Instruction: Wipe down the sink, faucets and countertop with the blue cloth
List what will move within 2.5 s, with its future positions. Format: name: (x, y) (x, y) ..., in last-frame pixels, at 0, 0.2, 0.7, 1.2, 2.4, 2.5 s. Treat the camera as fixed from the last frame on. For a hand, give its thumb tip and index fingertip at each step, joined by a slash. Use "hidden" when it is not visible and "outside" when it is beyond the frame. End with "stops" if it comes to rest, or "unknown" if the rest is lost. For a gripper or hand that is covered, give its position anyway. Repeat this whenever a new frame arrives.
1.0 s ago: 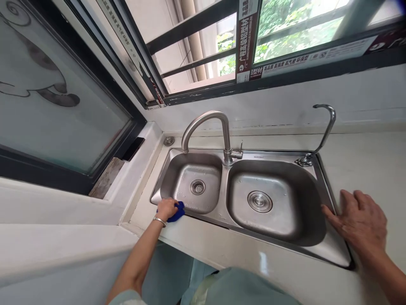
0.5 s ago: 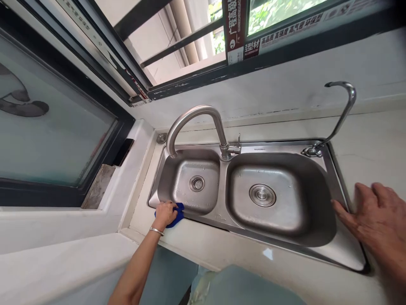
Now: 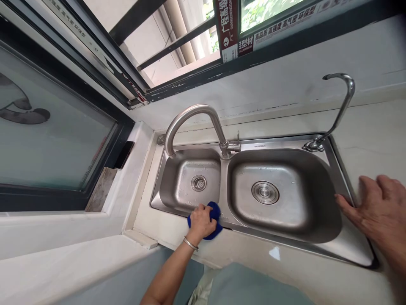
blue cloth: (209, 220) (240, 230) (251, 230) (228, 232) (363, 248) (350, 251)
left hand: (212, 220)/(211, 210) (249, 232)/(247, 219) (252, 229)/(258, 220) (236, 234)/(240, 229) (380, 247)/(374, 237) (361, 248)/(357, 237)
right hand: (340, 194)/(360, 177) (340, 194)/(361, 177) (349, 201)/(366, 181) (396, 265)/outside outside outside

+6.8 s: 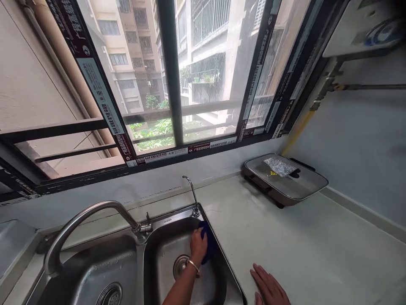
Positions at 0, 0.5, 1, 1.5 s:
blue cloth: (204, 239) (226, 227) (209, 204) (218, 212)
left hand: (203, 232)/(202, 227) (226, 227)/(226, 222) (211, 202)/(210, 198) (221, 213)/(220, 207)

